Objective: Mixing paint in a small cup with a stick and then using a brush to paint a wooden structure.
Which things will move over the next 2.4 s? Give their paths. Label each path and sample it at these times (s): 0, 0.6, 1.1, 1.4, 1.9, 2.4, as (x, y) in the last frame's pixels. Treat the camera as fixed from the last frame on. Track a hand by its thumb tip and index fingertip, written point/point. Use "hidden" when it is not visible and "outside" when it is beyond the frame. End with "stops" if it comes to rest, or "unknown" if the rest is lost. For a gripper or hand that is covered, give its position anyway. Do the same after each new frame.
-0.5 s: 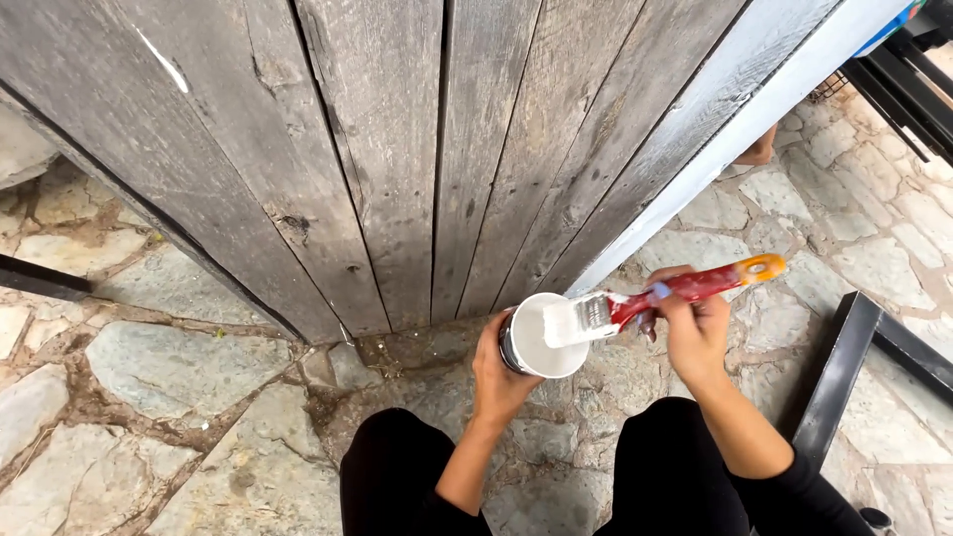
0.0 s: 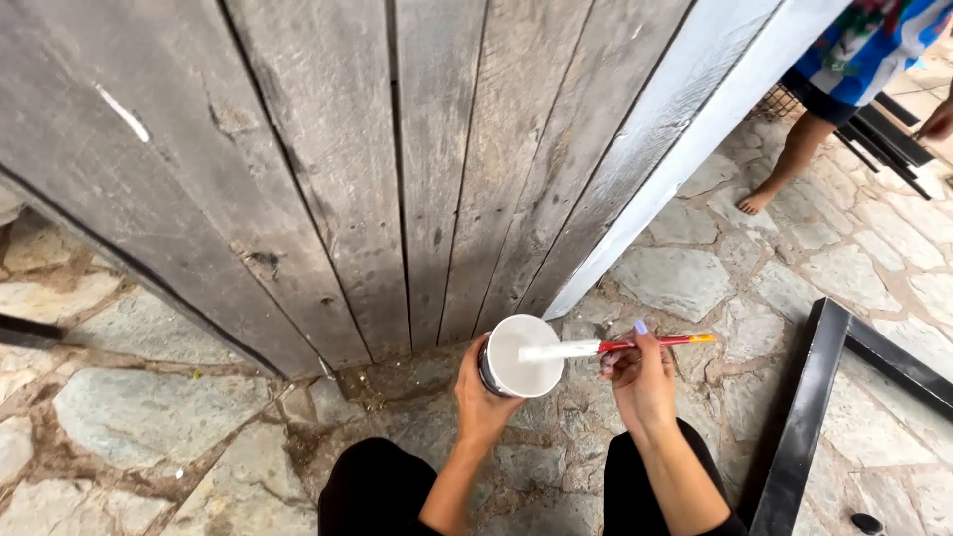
paintbrush with red and yellow handle: (616, 345) (733, 151) (662, 249) (645, 236) (847, 79) (826, 38)
right hand: (640, 326)/(627, 345) (741, 125)/(726, 131) (669, 236)/(657, 229) (647, 228)/(637, 239) (858, 71)/(852, 86) (827, 57)/(799, 94)

